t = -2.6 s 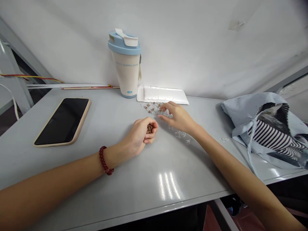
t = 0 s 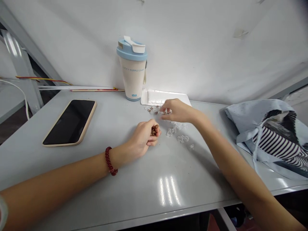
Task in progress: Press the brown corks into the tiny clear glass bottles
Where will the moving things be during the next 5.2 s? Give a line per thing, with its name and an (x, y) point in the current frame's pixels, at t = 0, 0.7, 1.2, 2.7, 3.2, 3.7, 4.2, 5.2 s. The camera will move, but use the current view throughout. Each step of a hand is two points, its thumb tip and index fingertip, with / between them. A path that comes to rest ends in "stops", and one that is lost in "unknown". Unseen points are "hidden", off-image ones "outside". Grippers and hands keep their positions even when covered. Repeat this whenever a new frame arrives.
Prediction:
left hand: (158, 128)/(156, 132) (157, 119)/(155, 127) (157, 126)/(158, 129) (154, 123)/(156, 128) (156, 126)/(155, 127) (155, 126)/(154, 129) (156, 122)/(157, 127) (154, 123)/(151, 130)
right hand: (163, 116)/(161, 115) (155, 119)/(155, 117) (165, 114)/(162, 114) (158, 112)/(153, 111) (163, 123)/(160, 124) (163, 115)/(162, 117) (153, 111)/(146, 114) (165, 113)/(165, 111)

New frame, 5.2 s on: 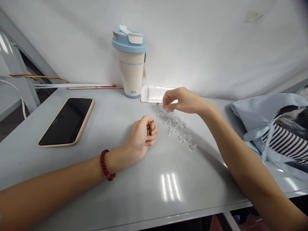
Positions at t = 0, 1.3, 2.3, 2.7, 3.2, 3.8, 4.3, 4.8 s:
left hand: (155, 122)/(151, 129) (155, 123)/(152, 125) (154, 117)/(154, 123) (155, 118)/(155, 124) (153, 116)/(153, 123) (152, 121)/(152, 124) (154, 120)/(156, 124) (153, 116)/(157, 120)
right hand: (166, 111)/(166, 109) (154, 119)/(156, 119) (153, 121)/(155, 120) (153, 123)/(154, 122) (154, 124)/(150, 120) (170, 107)/(169, 108) (167, 106)/(167, 106) (150, 113)/(155, 111)

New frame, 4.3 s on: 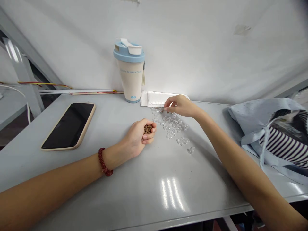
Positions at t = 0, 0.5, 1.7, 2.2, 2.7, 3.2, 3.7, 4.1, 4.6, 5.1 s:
left hand: (153, 124)/(154, 128) (152, 120)/(156, 124) (153, 123)/(155, 127) (152, 120)/(156, 127) (157, 123)/(149, 131) (154, 124)/(152, 128) (154, 125)/(152, 128) (152, 124)/(153, 126) (152, 123)/(154, 126) (151, 119)/(155, 124)
right hand: (166, 110)/(166, 111) (149, 117)/(153, 116) (173, 114)/(172, 114) (169, 113)/(169, 114) (168, 119)/(169, 120) (160, 114)/(157, 111) (163, 116)/(160, 114) (165, 111)/(163, 111) (159, 115)/(151, 112) (152, 117)/(148, 120)

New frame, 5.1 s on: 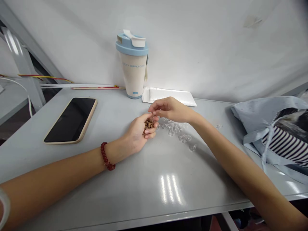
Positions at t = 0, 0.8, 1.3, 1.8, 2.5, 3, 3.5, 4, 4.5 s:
right hand: (154, 113)/(150, 115) (160, 119)/(158, 119) (167, 115)/(162, 116) (162, 112)/(159, 108) (166, 112)/(166, 111) (157, 106)/(151, 106) (156, 115)/(154, 112) (160, 112)/(158, 110) (159, 115)/(158, 114)

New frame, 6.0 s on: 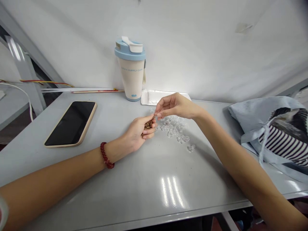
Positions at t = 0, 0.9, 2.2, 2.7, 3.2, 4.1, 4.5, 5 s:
bunch of small brown corks: (149, 125) (147, 125) (148, 125) (147, 125) (146, 127) (148, 126) (147, 127) (140, 117)
left hand: (154, 115)/(154, 121) (153, 118)/(154, 123) (153, 116)/(156, 121) (153, 119)/(150, 123) (151, 120)/(153, 123) (152, 113)/(157, 122) (155, 119)/(151, 124) (145, 113)/(141, 116)
right hand: (158, 117)/(156, 113) (167, 107)/(161, 107) (154, 114)/(155, 110) (159, 110)/(158, 111) (182, 110)/(178, 108) (165, 113)/(164, 111) (160, 122)/(156, 119) (188, 123)/(187, 114)

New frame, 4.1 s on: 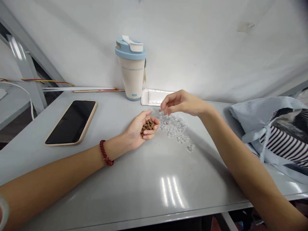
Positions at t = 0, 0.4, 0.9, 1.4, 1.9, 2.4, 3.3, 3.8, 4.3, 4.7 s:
bunch of small brown corks: (148, 126) (147, 126) (140, 117) (140, 118) (140, 118) (139, 119) (132, 125) (132, 125) (133, 122) (135, 123)
pile of tiny clear glass bottles: (174, 126) (174, 126) (174, 126) (174, 126) (167, 127) (170, 126) stops
left hand: (152, 113)/(157, 122) (155, 119)/(151, 124) (145, 113)/(141, 116) (142, 110)/(136, 114) (144, 117)/(141, 121) (142, 119)/(143, 115) (194, 228)/outside (172, 193)/(159, 200) (128, 131)/(129, 132) (134, 127)/(135, 131)
right hand: (165, 113)/(164, 111) (160, 122)/(156, 119) (188, 124)/(187, 115) (181, 148)/(198, 116) (159, 138)/(175, 108) (188, 115)/(189, 109) outside/(187, 228) (166, 172)/(169, 172) (159, 129)/(150, 126) (159, 130)/(150, 129)

